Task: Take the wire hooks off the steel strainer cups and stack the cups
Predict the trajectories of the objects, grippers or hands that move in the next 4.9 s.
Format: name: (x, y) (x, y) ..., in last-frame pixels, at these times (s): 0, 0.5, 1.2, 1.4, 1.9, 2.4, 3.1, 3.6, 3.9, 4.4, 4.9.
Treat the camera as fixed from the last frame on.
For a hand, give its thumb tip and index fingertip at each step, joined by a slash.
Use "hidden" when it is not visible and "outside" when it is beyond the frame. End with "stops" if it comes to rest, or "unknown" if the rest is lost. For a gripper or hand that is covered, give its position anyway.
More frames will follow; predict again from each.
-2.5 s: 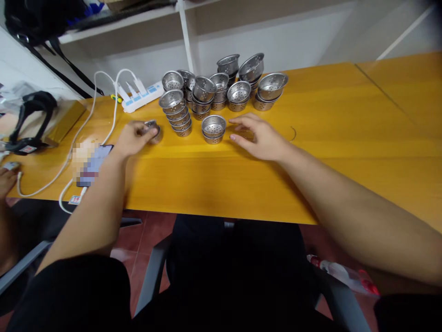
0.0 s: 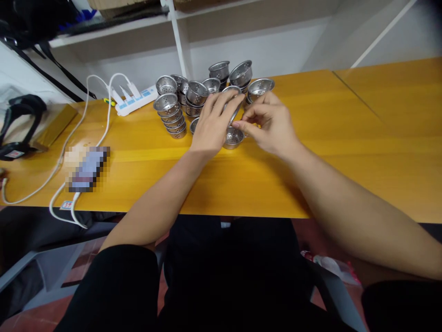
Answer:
steel strainer cup: (233, 104) (212, 109) (211, 116) (214, 120) (222, 121) stops
steel strainer cup: (233, 138) (233, 138) (233, 138) (233, 138) (233, 138) (239, 129) (247, 116) (231, 116) (231, 115) (230, 113) (210, 105)
stack of steel strainer cups: (195, 127) (195, 127) (195, 127) (195, 127) (219, 135) (219, 134) (219, 129) stops
left hand: (228, 123)/(245, 100) (221, 121)/(207, 100) (220, 125)/(211, 105) (222, 136)/(217, 108) (224, 139)/(220, 108) (225, 138)/(221, 106) (231, 135)/(229, 95) (235, 135)/(237, 100) (233, 133)/(240, 100) (234, 131)/(238, 95) (216, 115)/(207, 87)
right hand: (228, 124)/(232, 121) (245, 122)/(258, 121) (239, 122)/(241, 111) (224, 134)/(218, 114) (219, 135)/(214, 124) (217, 139)/(215, 130) (232, 134)/(233, 108) (231, 136)/(226, 124) (235, 130)/(238, 124) (234, 126)/(229, 114) (242, 138)/(251, 135)

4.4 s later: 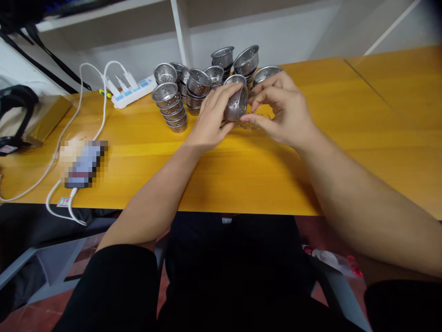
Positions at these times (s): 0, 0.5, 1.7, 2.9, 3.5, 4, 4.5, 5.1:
steel strainer cup: (235, 103) (212, 95) (222, 102) hidden hidden (228, 101) hidden hidden
steel strainer cup: (267, 74) (267, 74) (266, 81) (237, 100) (233, 91) (216, 84) (220, 89) (224, 94)
left hand: (237, 124)/(242, 85) (218, 107)/(208, 76) (228, 112)/(223, 88) (235, 119)/(243, 74) (234, 113)/(228, 65) (222, 101)/(205, 61) unknown
right hand: (239, 117)/(233, 106) (245, 132)/(254, 128) (258, 94)/(261, 70) (236, 123)/(239, 112) (243, 111)/(241, 105) (246, 129)/(247, 115) (230, 126)/(226, 87) (231, 125)/(227, 91)

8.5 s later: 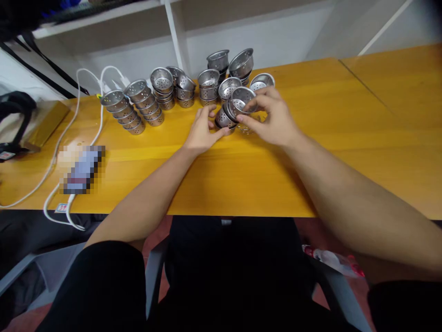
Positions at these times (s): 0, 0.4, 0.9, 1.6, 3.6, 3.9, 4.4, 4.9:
steel strainer cup: (241, 101) (263, 88) (257, 88) (292, 114) stops
steel strainer cup: (231, 111) (243, 111) (243, 111) (224, 116) (203, 123) (205, 128) stops
steel strainer cup: (225, 116) (241, 119) (241, 119) (241, 119) (241, 119) (239, 114) (222, 117) (220, 117)
steel strainer cup: (220, 121) (239, 125) stops
left hand: (231, 132)/(221, 104) (235, 140)/(235, 117) (229, 133)/(225, 105) (234, 135)/(228, 99) (214, 136)/(203, 104) (224, 133)/(215, 104) (233, 136)/(229, 100) (227, 134)/(230, 101)
right hand: (235, 117)/(232, 106) (255, 96)/(258, 89) (232, 118)/(237, 87) (220, 136)/(220, 122) (245, 130)/(254, 124) (237, 122)/(236, 119) (218, 142)/(217, 135) (221, 135)/(219, 122)

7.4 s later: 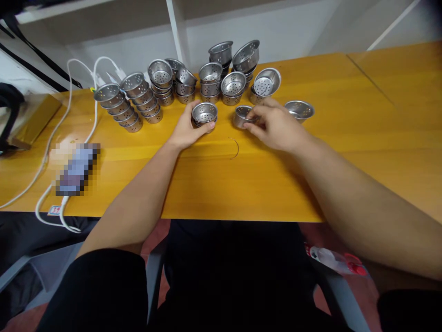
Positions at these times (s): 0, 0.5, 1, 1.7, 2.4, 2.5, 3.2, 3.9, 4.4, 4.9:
steel strainer cup: (298, 112) (298, 112) (298, 112) (298, 112) (298, 112) (298, 112) (298, 112) (298, 112) (298, 112) (295, 103)
steel strainer cup: (244, 117) (235, 98) (226, 111) (229, 117) (196, 91) (197, 94) (207, 108) (208, 105) (209, 104) (210, 107)
left hand: (217, 124)/(204, 101) (215, 135)/(199, 106) (232, 144)/(231, 94) (234, 144)/(230, 102) (208, 111)/(200, 81) unknown
right hand: (241, 124)/(242, 122) (239, 131)/(242, 131) (233, 136)/(230, 137) (228, 137)/(232, 132) (232, 130)/(236, 124) (231, 135)/(238, 129) (233, 142)/(239, 138) (232, 142)/(234, 139) (231, 142)/(234, 138) (252, 107)/(254, 100)

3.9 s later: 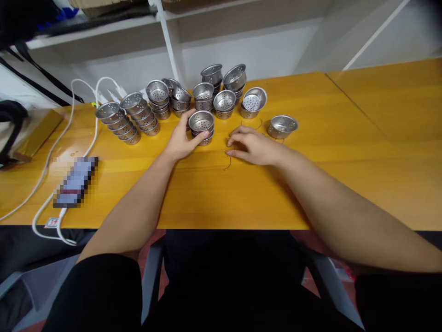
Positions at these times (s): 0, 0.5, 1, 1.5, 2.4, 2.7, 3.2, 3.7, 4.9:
steel strainer cup: (282, 127) (282, 127) (280, 119) (278, 112) (220, 125) (219, 126) (188, 107) (204, 116) (206, 114)
left hand: (208, 138)/(199, 110) (209, 138)/(200, 107) (210, 141)/(196, 103) (213, 144)/(194, 97) (225, 142)/(225, 109) (225, 142)/(224, 110) (191, 121)/(176, 90) (207, 132)/(198, 98) (208, 135)/(194, 99)
right hand: (226, 154)/(228, 150) (225, 153)/(228, 149) (243, 122)/(245, 116) (255, 127)/(272, 95) (220, 141)/(217, 127) (219, 141)/(216, 127) (228, 147)/(235, 140) (217, 149)/(213, 112) (241, 122)/(249, 102)

